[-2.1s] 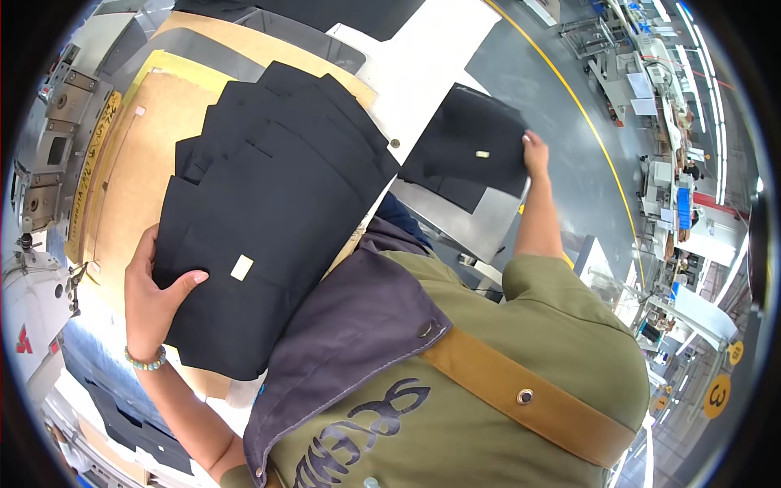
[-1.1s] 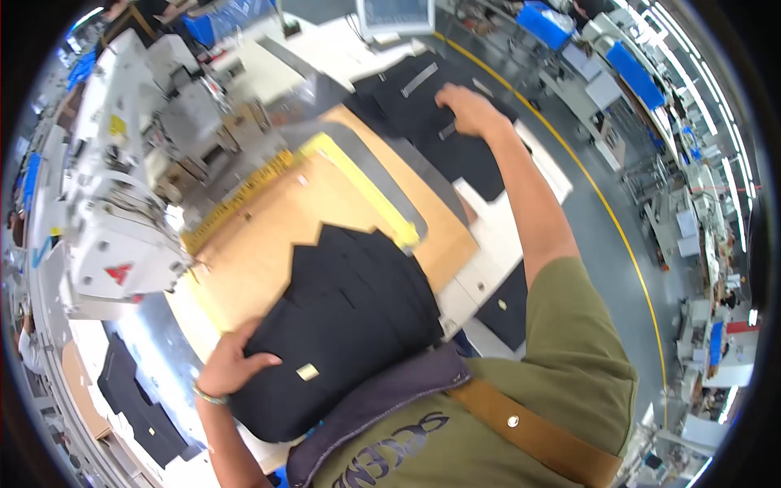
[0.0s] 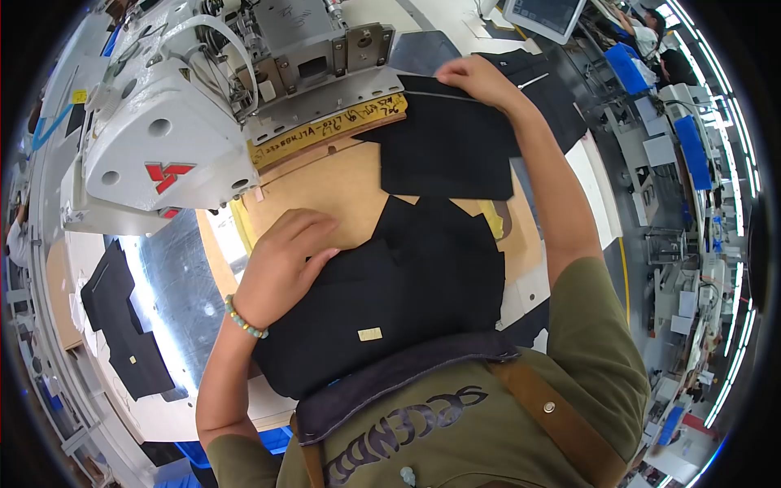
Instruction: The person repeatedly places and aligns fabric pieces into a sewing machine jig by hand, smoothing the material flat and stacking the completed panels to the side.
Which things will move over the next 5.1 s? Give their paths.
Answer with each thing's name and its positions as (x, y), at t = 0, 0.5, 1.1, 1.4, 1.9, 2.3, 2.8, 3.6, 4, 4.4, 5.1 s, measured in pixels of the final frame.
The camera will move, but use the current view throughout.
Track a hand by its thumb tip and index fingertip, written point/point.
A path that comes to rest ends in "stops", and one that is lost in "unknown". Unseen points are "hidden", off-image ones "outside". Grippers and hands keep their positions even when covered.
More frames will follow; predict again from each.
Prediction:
black fabric piece with zipper: (445, 140) (415, 142) (418, 135) (417, 133) (411, 124) (370, 144) (384, 140) (347, 155) (324, 164) stops
left hand: (330, 254)/(335, 223) (345, 207)/(363, 180) (357, 200)/(368, 176) (352, 197)/(361, 174) (351, 193)/(362, 171) (306, 191)/(314, 171) (325, 189)/(334, 168) (294, 203)/(300, 185) (271, 214)/(277, 191) (283, 215)/(289, 194) (284, 215)/(284, 200)
right hand: (442, 80)/(440, 80) (446, 123)/(439, 109) (463, 172)/(465, 163) (459, 175)/(461, 162) (469, 159)/(467, 154) (430, 152)/(423, 145) (446, 145)/(438, 137) (412, 159)/(408, 149) (395, 160)/(383, 146) (401, 155)/(395, 146) (400, 154)/(393, 149)

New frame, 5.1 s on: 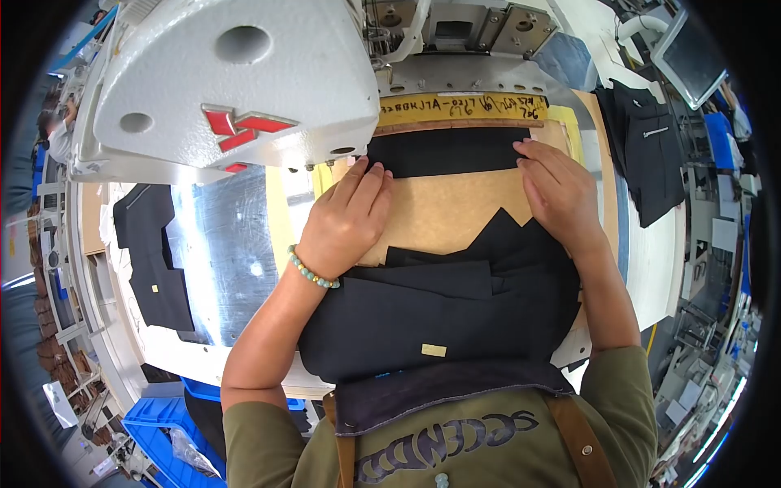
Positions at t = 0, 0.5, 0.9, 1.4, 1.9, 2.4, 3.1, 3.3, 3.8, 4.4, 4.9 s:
black fabric piece with zipper: (445, 151) (448, 151) (448, 150) (447, 150) (452, 147) (452, 147) (449, 151) (452, 59) stops
black fabric panel with yellow sticker: hidden hidden hidden hidden hidden hidden hidden hidden (453, 346) (451, 391) (462, 253)
left hand: (377, 192)/(383, 176) (375, 190)/(384, 174) (374, 192)/(382, 175) (372, 189)/(383, 172) (370, 192)/(382, 170) (371, 191)/(383, 168) (369, 188)/(383, 169) (372, 195)/(381, 180) (397, 323)/(401, 306) (417, 383)/(424, 373) (378, 216)/(376, 183)
right hand: (527, 168)/(524, 161) (528, 165)/(525, 158) (528, 163)/(526, 156) (528, 173)/(527, 163) (532, 177)/(531, 165) (533, 175)/(531, 162) (530, 174)/(530, 163) (539, 191)/(545, 178) (484, 322)/(483, 294) (476, 403)/(474, 378) (479, 193)/(489, 193)

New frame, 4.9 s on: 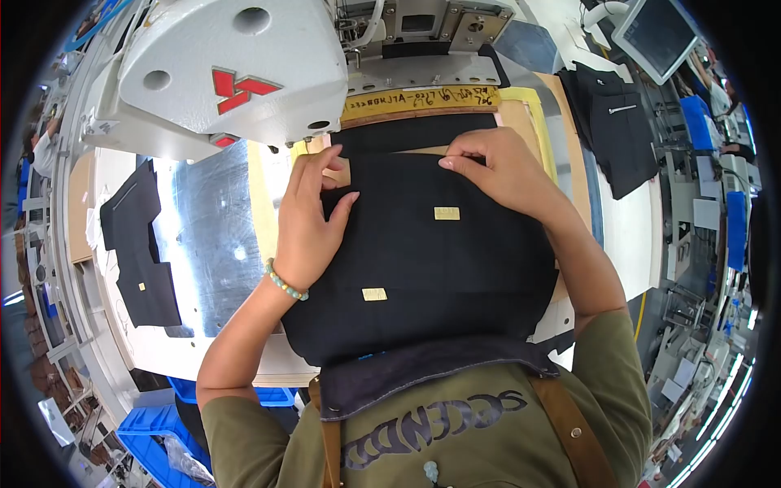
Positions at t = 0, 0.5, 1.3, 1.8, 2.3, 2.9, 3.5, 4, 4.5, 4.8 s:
black fabric panel with yellow sticker: (433, 220) (418, 185) (423, 189) (423, 185) (426, 187) (433, 185) (428, 187) (417, 187) (415, 186) (410, 187)
left hand: (353, 191)/(349, 160) (328, 172)/(343, 145) (324, 176)/(344, 147) (349, 174)/(359, 142) (391, 165)/(410, 136) (389, 168)/(409, 134) (389, 176)/(398, 141) (358, 189)/(358, 155) (349, 185)/(354, 149) (344, 185)/(350, 152)
right hand: (445, 163)/(455, 164) (426, 120)/(431, 112) (430, 121)/(430, 114) (428, 119)/(430, 114) (429, 117)/(433, 113) (466, 145)/(450, 127) (447, 155)/(421, 134) stops

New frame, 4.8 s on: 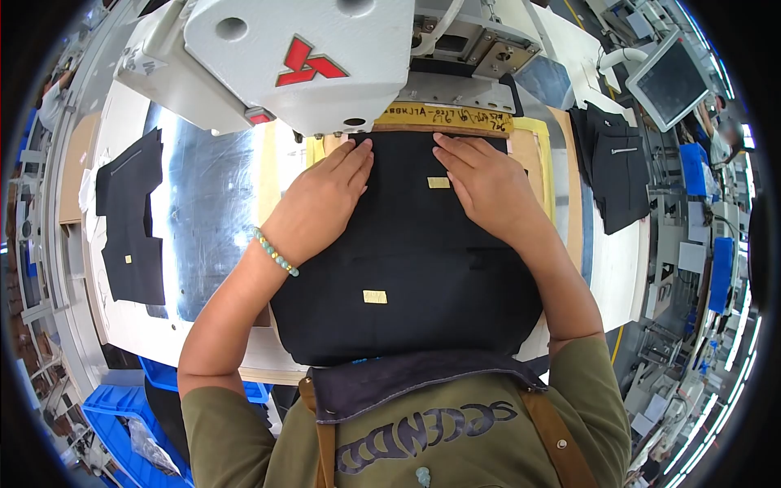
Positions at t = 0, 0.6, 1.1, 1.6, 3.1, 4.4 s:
black fabric panel with yellow sticker: (421, 198) (405, 200) (378, 205) (375, 205) (386, 202) (283, 198)
left hand: (357, 186)/(368, 155) (370, 191)/(384, 162) (352, 185)/(368, 156) (358, 190)/(370, 155) (367, 189)/(370, 154) (350, 194)/(359, 164)
right hand: (456, 176)/(438, 152) (430, 177)/(414, 152) (394, 175)/(376, 145) (401, 191)/(387, 159) (436, 193)/(428, 157) (639, 473)/(660, 465)

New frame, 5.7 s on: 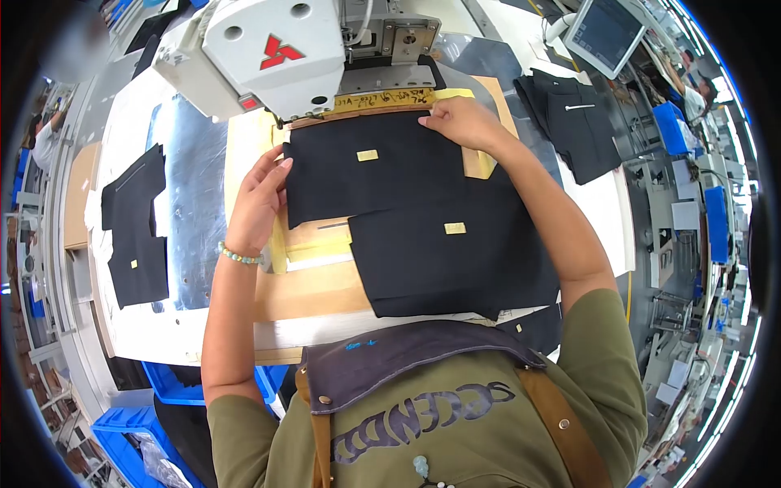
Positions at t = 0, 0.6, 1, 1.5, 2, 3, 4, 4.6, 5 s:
stack of black fabric panels: (458, 250) (458, 250) (458, 250) (458, 250) (458, 250) (508, 249) (493, 253) (427, 273) (409, 272)
black fabric piece with zipper: hidden (389, 116) (422, 147) (494, 176) (653, 329) (544, 332) stops
black fabric panel with yellow sticker: (372, 165) (430, 210) (436, 268) (498, 265) (614, 357) (551, 330) hidden hidden hidden
second black panel with yellow sticker: hidden hidden hidden hidden hidden hidden hidden (479, 212) (502, 147)
left hand: (286, 161)/(290, 147) (341, 218)/(347, 181) (376, 211)/(389, 205) (402, 202)/(433, 194) (431, 209)/(440, 176) (502, 226)/(506, 174) (505, 250)/(503, 214) (394, 246)/(397, 214) (370, 243)/(379, 212)
right hand: (423, 122)/(446, 128) (506, 140)/(524, 150) (534, 234)/(522, 191) (588, 207)/(592, 184) (648, 355)/(655, 345) (627, 281)/(632, 270) (586, 241)/(579, 242) (492, 165)/(491, 137) (564, 111)/(560, 98)

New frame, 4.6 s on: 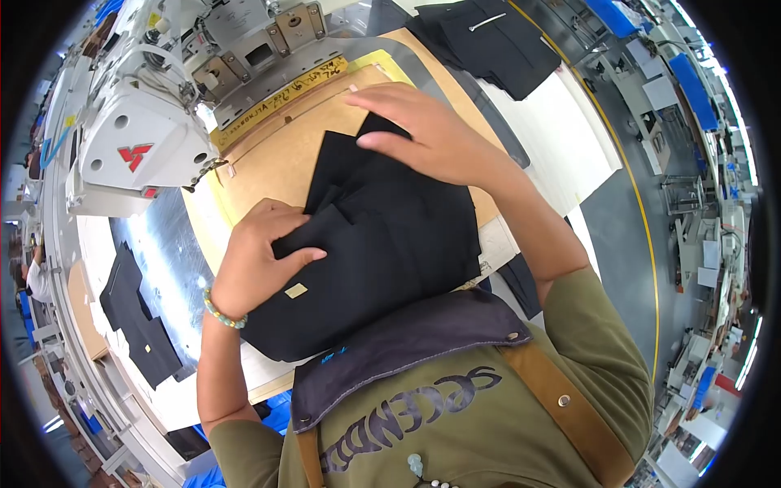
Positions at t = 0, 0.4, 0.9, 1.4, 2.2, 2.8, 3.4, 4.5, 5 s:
stack of black fabric panels: (372, 262) (363, 265) (363, 263) (370, 245) stops
second black fabric piece with zipper: (491, 46) (491, 46) (491, 46) (489, 48) (494, 47) (427, 97) (353, 88) (282, 121) (277, 126)
second black panel with yellow sticker: (390, 183) (326, 122) (357, 244) (361, 256) stops
left hand: (314, 255)/(306, 224) (296, 260)/(294, 228) (265, 206)/(282, 192) (328, 236)/(307, 189) (317, 227)/(304, 193) (296, 216)/(287, 180) (304, 162)/(306, 138) (249, 182)/(250, 161) (251, 185)/(250, 166)
right hand: (365, 134)/(352, 106) (346, 45)/(349, 31) (353, 179)/(360, 172) (489, 26)/(478, 13) (494, 19)/(497, 12) (433, 32)/(431, 28) (326, 22)/(322, 18) (357, 101)/(350, 95) (358, 107)/(348, 100)

